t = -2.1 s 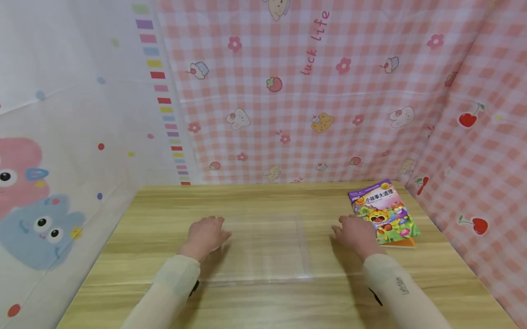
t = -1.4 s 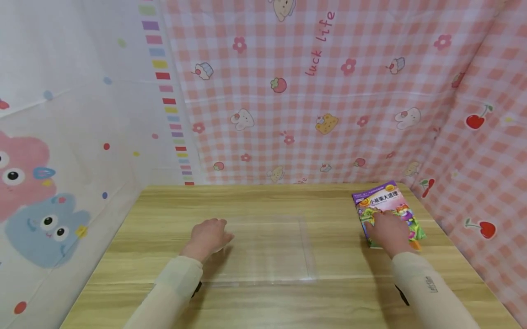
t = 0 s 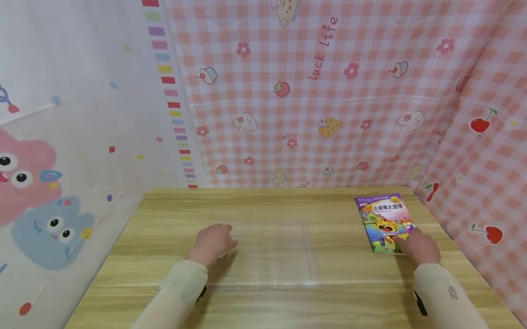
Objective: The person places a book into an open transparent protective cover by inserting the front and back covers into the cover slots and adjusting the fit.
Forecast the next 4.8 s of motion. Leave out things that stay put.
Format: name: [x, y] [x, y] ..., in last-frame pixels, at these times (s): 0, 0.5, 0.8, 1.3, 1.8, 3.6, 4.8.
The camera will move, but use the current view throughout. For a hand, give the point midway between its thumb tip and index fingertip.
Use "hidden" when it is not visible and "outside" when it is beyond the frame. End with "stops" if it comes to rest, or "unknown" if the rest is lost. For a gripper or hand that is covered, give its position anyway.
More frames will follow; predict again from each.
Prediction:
colorful children's book: [390, 223] [389, 224] [389, 224] [390, 225] [390, 226] hidden [379, 220]
left hand: [234, 233] [236, 233] [237, 234] [237, 234] [237, 234] [237, 235] [237, 247]

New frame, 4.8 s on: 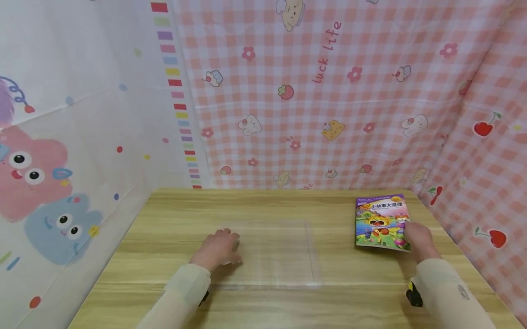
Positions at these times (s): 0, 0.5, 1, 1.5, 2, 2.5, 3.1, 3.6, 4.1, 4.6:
colorful children's book: [382, 222] [365, 217] [346, 217] [327, 221] [306, 233] [296, 240] [293, 245] [291, 247] stops
left hand: [240, 247] [241, 253] [243, 249] [243, 249] [245, 249] [245, 248] [246, 249] [245, 249] [245, 249] [258, 250]
right hand: [403, 222] [383, 216] [364, 215] [343, 220] [322, 229] [312, 235] [308, 240] [308, 242] [308, 246] [310, 247]

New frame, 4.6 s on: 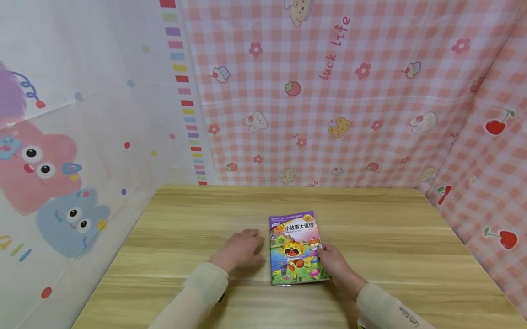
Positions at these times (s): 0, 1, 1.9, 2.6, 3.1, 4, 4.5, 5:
left hand: [263, 247] [278, 263] [278, 263] [276, 234] [287, 215] [281, 223] [277, 226] [265, 225]
right hand: [315, 245] [316, 244] [309, 234] [302, 229] [297, 223] [292, 252] stops

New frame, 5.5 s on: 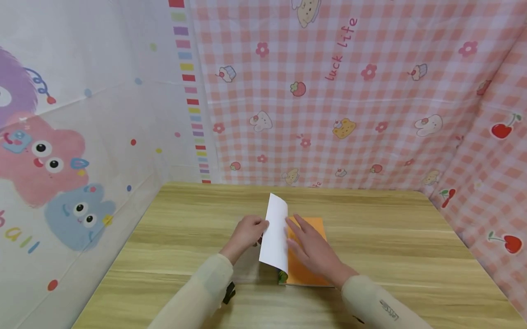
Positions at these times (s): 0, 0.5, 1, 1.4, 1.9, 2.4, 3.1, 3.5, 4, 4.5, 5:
left hand: [266, 225] [267, 225] [270, 224] [269, 225] [260, 226] [257, 235] [254, 236] [254, 237] [254, 236] [254, 235] [255, 231]
right hand: [284, 228] [270, 225] stops

